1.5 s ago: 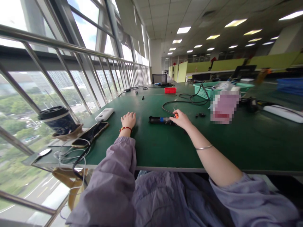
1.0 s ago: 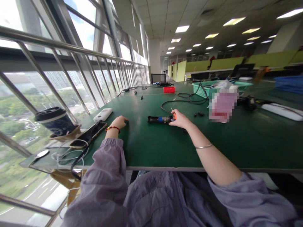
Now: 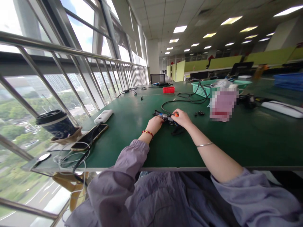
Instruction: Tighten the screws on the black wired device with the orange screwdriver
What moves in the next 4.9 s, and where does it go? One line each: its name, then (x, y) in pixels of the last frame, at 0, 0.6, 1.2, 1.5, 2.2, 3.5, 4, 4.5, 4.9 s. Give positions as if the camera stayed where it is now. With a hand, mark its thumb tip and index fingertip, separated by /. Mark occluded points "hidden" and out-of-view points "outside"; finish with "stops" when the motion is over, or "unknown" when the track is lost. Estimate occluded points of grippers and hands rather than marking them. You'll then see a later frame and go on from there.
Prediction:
orange screwdriver: (176, 114) (173, 116) (173, 117) (173, 116) (174, 116) (183, 106) (183, 108) stops
left hand: (161, 122)/(165, 123) (164, 115)/(167, 114) (164, 120)/(170, 117) (157, 121)/(163, 118) (160, 124)/(162, 127) (166, 122)/(162, 113) (166, 122)/(160, 116) stops
right hand: (172, 116)/(173, 115) (169, 120)/(169, 116) (169, 120)/(169, 116) (169, 120)/(169, 117) (171, 121)/(169, 117) (188, 100)/(182, 105) (185, 103)/(181, 107) (184, 103)/(180, 108) (181, 101)/(179, 107)

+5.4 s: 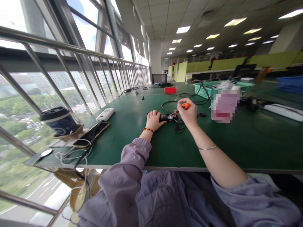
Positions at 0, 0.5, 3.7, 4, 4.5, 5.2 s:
orange screwdriver: (182, 108) (178, 105) (181, 109) (181, 108) (181, 110) (176, 101)
left hand: (166, 122)/(161, 115) (165, 122)/(161, 115) (182, 194)/(199, 177) (162, 121)/(159, 118) (163, 120)/(162, 114) (164, 120)/(163, 114)
right hand: (178, 104)/(179, 103) (176, 105)/(181, 97) (176, 105)/(179, 103) (176, 104)/(182, 99) (175, 105)/(178, 103) (173, 107)/(182, 95)

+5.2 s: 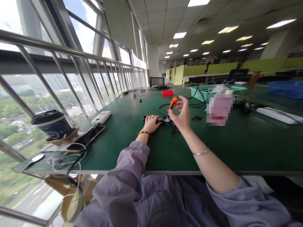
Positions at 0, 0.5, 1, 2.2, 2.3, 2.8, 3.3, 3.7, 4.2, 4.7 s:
orange screwdriver: (172, 105) (172, 105) (173, 108) (181, 111) (181, 111) (181, 111) (179, 110) (179, 112) stops
right hand: (170, 110)/(178, 99) (171, 110)/(179, 98) (170, 110)/(175, 101) (179, 109)/(179, 112) (179, 109)/(178, 113) (179, 109)/(179, 113) (176, 109)/(178, 110) (175, 108)/(176, 111) (175, 107)/(176, 109) (174, 108)/(177, 107)

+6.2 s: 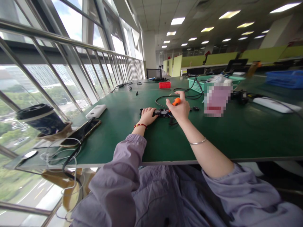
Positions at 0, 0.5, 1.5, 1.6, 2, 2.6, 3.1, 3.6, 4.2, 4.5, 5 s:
orange screwdriver: (174, 103) (174, 104) (171, 95) (174, 96) (174, 97) (172, 105) (168, 108) (169, 106) (175, 106) (173, 108) (170, 109)
black wired device: hidden (157, 112) (157, 112) (157, 112) (156, 112) (141, 112) (106, 113) (107, 113) (159, 113) (155, 113) (154, 114)
right hand: (168, 100)/(173, 96) (168, 100)/(174, 96) (169, 99)/(178, 88) (170, 98)/(180, 88) (170, 98)/(173, 95) (167, 101)/(167, 106) (162, 106)/(163, 110) (162, 102)/(164, 106) (172, 108)/(171, 104) (169, 112)/(169, 106) (166, 115)/(166, 107)

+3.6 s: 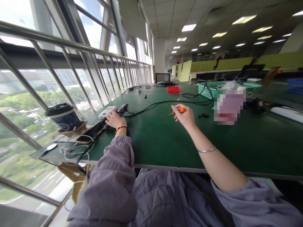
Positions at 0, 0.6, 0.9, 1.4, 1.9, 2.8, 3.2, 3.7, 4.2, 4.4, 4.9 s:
black wired device: (118, 113) (168, 117) (164, 117) (163, 117) (167, 115) (168, 117) stops
left hand: (119, 116)/(117, 112) (169, 121)/(171, 113) (146, 113)/(147, 108) (130, 117)/(131, 117) (143, 121)/(142, 124) (166, 115)/(168, 115) (167, 115)/(169, 116) (168, 115)/(170, 116) (168, 115)/(170, 116) (168, 119)/(171, 120) (170, 119)/(172, 121)
right hand: (172, 107)/(173, 111) (182, 112)/(181, 109) (178, 116)/(179, 111) (174, 120)/(175, 112) (174, 120)/(179, 112) (174, 116)/(175, 114) (174, 116)/(175, 114) (173, 116)/(175, 113) (174, 116)/(175, 114) (175, 114)/(176, 114) (177, 112)/(178, 110)

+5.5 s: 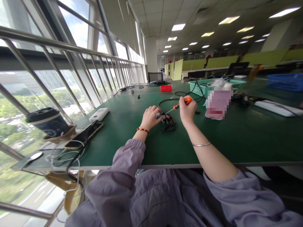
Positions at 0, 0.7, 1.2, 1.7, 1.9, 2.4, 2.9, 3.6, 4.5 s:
orange screwdriver: (179, 105) (177, 106) (177, 106) (174, 102) (175, 107) stops
right hand: (181, 98)/(180, 103) (177, 99)/(178, 105) (176, 99)/(176, 106) (173, 102)/(176, 98) (172, 100)/(177, 100) (172, 100)/(176, 101) (169, 103)/(175, 97) (173, 102)/(182, 91) (171, 104)/(172, 100)

